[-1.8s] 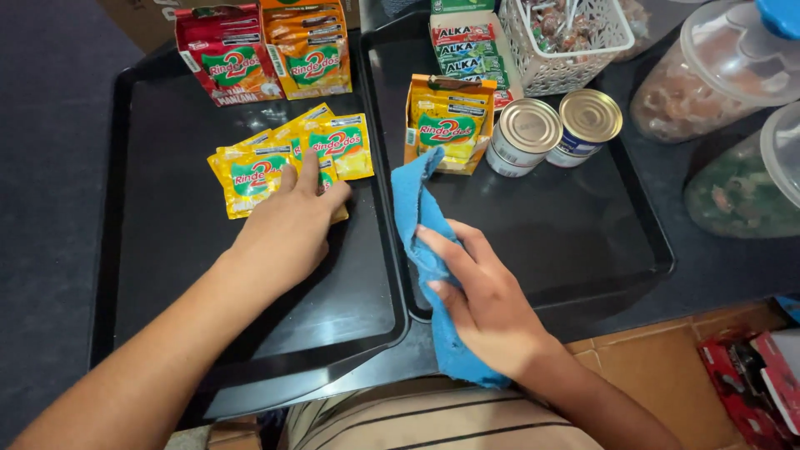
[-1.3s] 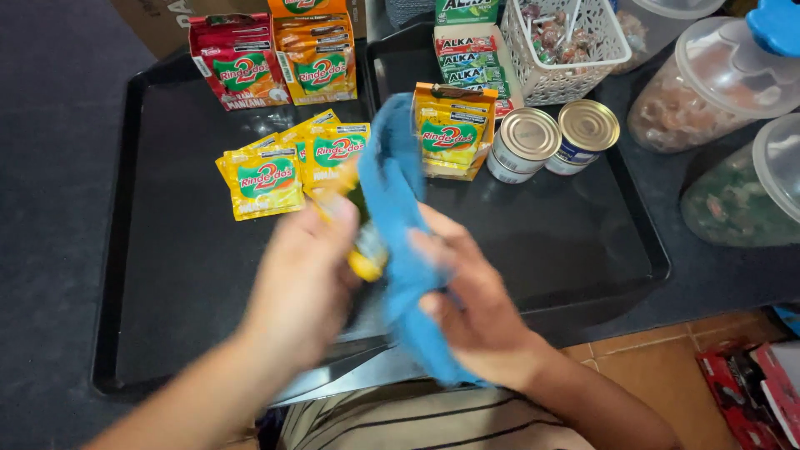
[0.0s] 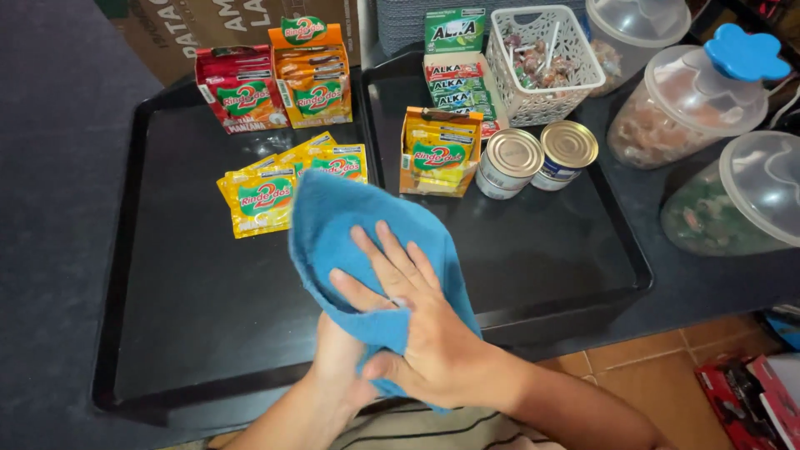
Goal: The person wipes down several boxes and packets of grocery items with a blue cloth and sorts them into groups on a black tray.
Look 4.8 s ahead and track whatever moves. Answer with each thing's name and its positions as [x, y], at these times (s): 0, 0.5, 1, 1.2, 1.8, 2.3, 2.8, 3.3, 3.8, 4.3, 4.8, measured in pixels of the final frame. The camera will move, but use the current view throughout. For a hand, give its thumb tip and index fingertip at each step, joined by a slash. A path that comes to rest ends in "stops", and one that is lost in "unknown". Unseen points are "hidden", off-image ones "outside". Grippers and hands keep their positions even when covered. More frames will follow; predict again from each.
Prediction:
blue cloth: [375, 256] [440, 333] [433, 327] [423, 359] [439, 327] [410, 341] [424, 325] [423, 292] [436, 287] [395, 234] [430, 300]
yellow drink-mix sachet: hidden [382, 283] [391, 259] [413, 282] [355, 253] [436, 122] [451, 156] [435, 169] hidden hidden hidden
yellow drink-mix sachet: [335, 165] [335, 165] [335, 165] [335, 165] [335, 165] [335, 165] [335, 165] [335, 165] [319, 154] [385, 326] [404, 263]
left hand: [360, 252]/[381, 230] [405, 302]/[413, 267] [391, 255]/[375, 224] [417, 261]/[389, 252] [351, 252]/[360, 236] [410, 142]/[408, 105] [413, 132]/[431, 129] [319, 195]/[344, 154] [323, 181]/[336, 134] [360, 265]/[388, 189] [397, 265]/[365, 216]
right hand: [370, 365]/[337, 277] [446, 315]/[406, 246] [463, 262]/[453, 219] [406, 326]/[398, 273] [430, 283]/[455, 281] [444, 367]/[405, 330] [455, 329]/[432, 321] [443, 297]/[431, 268] [478, 262]/[463, 219] [398, 347]/[388, 228] [424, 268]/[419, 247]

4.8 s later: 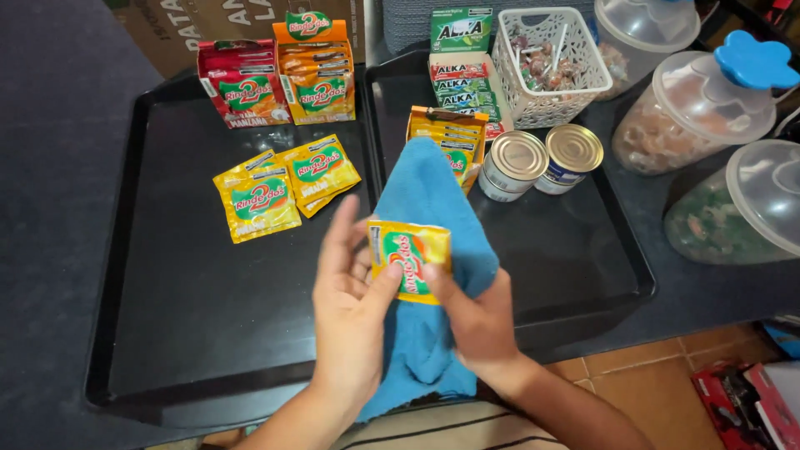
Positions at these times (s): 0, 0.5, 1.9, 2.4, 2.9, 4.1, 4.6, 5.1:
blue cloth: [431, 300] [397, 260] [389, 306] [393, 300] [414, 291] [433, 290] [400, 262] [424, 254]
yellow drink-mix sachet: [409, 261] hidden [456, 126] hidden hidden hidden hidden hidden
yellow drink-mix sachet: [319, 167] [319, 167] [319, 167] [319, 167] [327, 160] [432, 221] [436, 248] [441, 278]
left hand: [399, 264]/[368, 213] [345, 262]/[371, 244] [429, 129]/[450, 114] [345, 171]/[350, 113] [348, 171]/[345, 143] [405, 260]/[363, 229] [325, 251]/[385, 223] [397, 271]/[413, 236]
right hand: [426, 268]/[421, 246] [394, 337]/[367, 291] [388, 309]/[407, 306] [400, 301]/[415, 294] [432, 265]/[418, 265] [444, 239]/[440, 215] [392, 393]/[366, 290] [376, 375]/[394, 244]

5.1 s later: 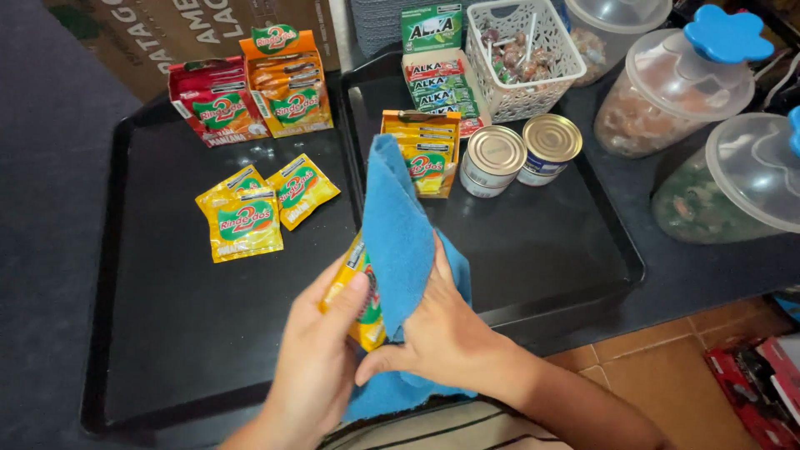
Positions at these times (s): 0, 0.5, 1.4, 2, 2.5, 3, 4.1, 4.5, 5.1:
blue cloth: [406, 256] [370, 301] [406, 302] [406, 302] [406, 302] [406, 302] [406, 302] [406, 302] [383, 293]
yellow drink-mix sachet: [359, 290] [414, 70] hidden hidden hidden hidden hidden hidden hidden
yellow drink-mix sachet: [245, 225] [245, 225] [245, 225] [245, 225] [245, 225] [245, 225] [245, 225] [245, 225] [251, 208]
left hand: [365, 277]/[385, 240] [407, 97]/[411, 85] [419, 163]/[379, 86] [425, 180]/[388, 84] [417, 181]/[383, 80] [415, 173]/[386, 86] [400, 163]/[387, 93] [413, 169]/[393, 97] [283, 232]/[291, 167]
right hand: [359, 382]/[368, 249] [359, 345]/[380, 286] [412, 256]/[405, 236] [424, 145]/[430, 137] [436, 143]/[447, 138] [432, 118]/[437, 112] [409, 165]/[408, 88] [414, 164]/[407, 65] [378, 318]/[365, 248]

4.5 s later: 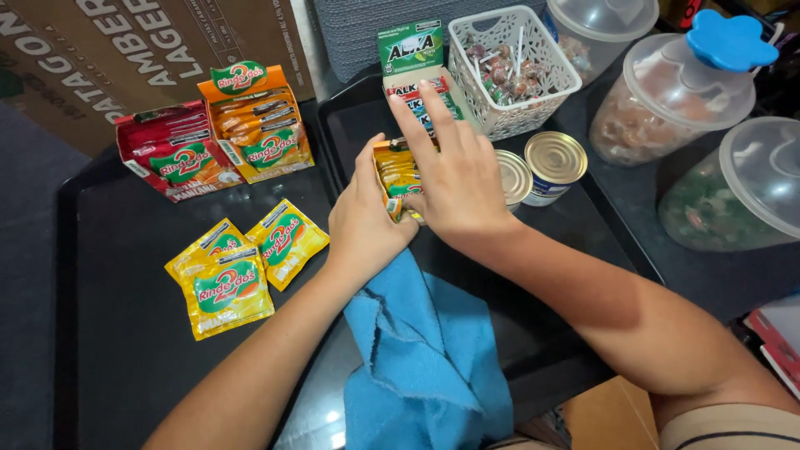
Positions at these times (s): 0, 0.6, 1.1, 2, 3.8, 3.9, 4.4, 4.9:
blue cloth: [422, 360] [393, 352] [428, 340] [419, 334] [387, 323] [391, 304] [400, 308] [400, 318]
yellow drink-mix sachet: [228, 292] [229, 281] [245, 296] [308, 295] hidden [335, 369] [314, 385] [405, 143]
left hand: [410, 213]/[380, 136] [271, 304]/[272, 227] [260, 336]/[258, 281] [284, 323]/[267, 296] [295, 371]/[360, 312] [310, 399]/[378, 316] [327, 360]/[337, 316] [404, 121]/[401, 102]
right hand: [409, 204]/[396, 103] [397, 398]/[371, 315] [448, 325]/[465, 330] [441, 303]/[414, 268] outside/[325, 371] outside/[340, 349] outside/[349, 339] outside/[348, 329]

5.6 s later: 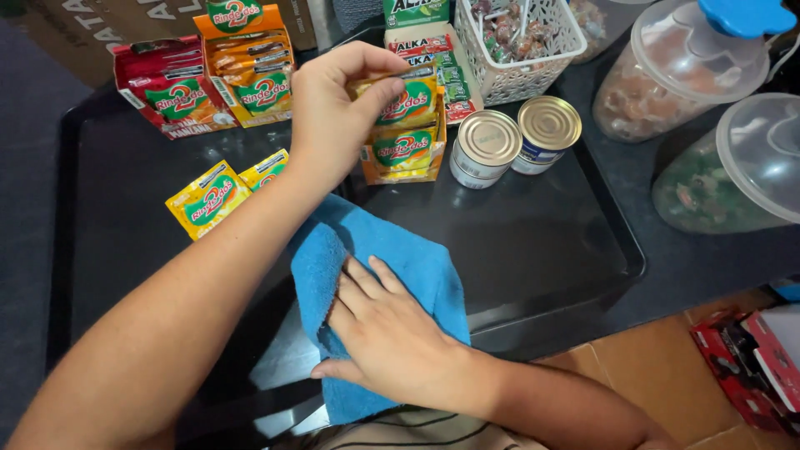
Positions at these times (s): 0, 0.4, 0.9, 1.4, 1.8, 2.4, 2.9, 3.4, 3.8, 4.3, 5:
blue cloth: [375, 269] [375, 270] [378, 272] [383, 255] [389, 262] [389, 311] [406, 277] [354, 271] [384, 301] [366, 279] [390, 314]
yellow drink-mix sachet: [209, 200] [209, 200] [224, 202] [296, 251] [316, 255] [343, 261] [271, 274] [289, 295] [329, 285] [387, 83] [400, 141]
left hand: [402, 84]/[406, 69] [368, 93]/[378, 87] [260, 232]/[237, 171] [261, 262]/[299, 194] [264, 365]/[322, 239] [309, 345]/[310, 248] [275, 288]/[264, 274] [268, 347]/[355, 277] [344, 323]/[354, 289] [380, 109]/[373, 93] [404, 172]/[348, 72]
right hand: [315, 378]/[314, 287] [316, 376]/[327, 288] [320, 316]/[370, 248] [342, 371]/[354, 302] [408, 446]/[354, 316] [357, 307]/[356, 274] [403, 285]/[421, 277] [333, 433]/[327, 286] [333, 357]/[337, 276] [322, 377]/[346, 296] [396, 274]/[392, 262]

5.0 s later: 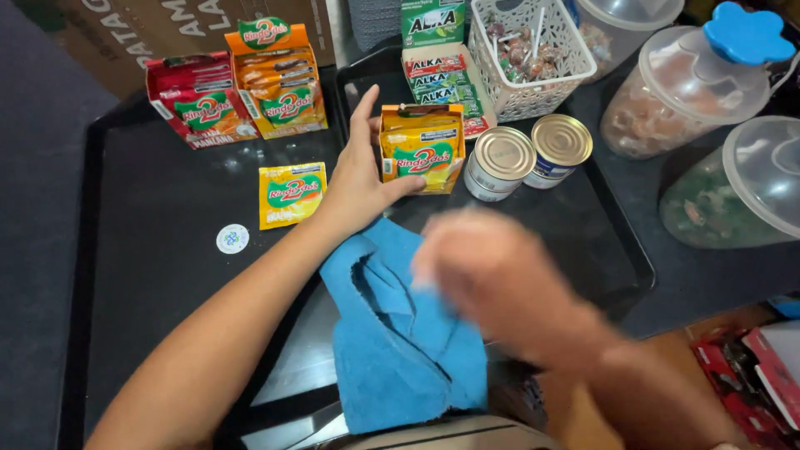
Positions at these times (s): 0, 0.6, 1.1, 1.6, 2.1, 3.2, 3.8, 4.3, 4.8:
blue cloth: [402, 328] [402, 328] [402, 328] [402, 328] [402, 328] [402, 328] [386, 305] [403, 243] [332, 266]
yellow drink-mix sachet: [291, 195] [291, 195] [291, 195] [291, 195] [291, 195] [291, 195] [292, 189] [339, 227] hidden
left hand: [424, 182]/[375, 87] [424, 184]/[378, 88] [425, 191]/[381, 91] [423, 188]/[380, 90] [425, 188]/[381, 92] [410, 174]/[359, 80] [289, 228]/[324, 194] [319, 216]/[334, 177] [273, 361]/[365, 252]
right hand: [421, 278]/[418, 267] [430, 143]/[442, 137] [444, 135]/[445, 123] [426, 129]/[433, 134] [432, 118]/[430, 111] [410, 139]/[425, 132] [369, 336]/[368, 289] [429, 286]/[436, 233] [376, 433]/[362, 269]

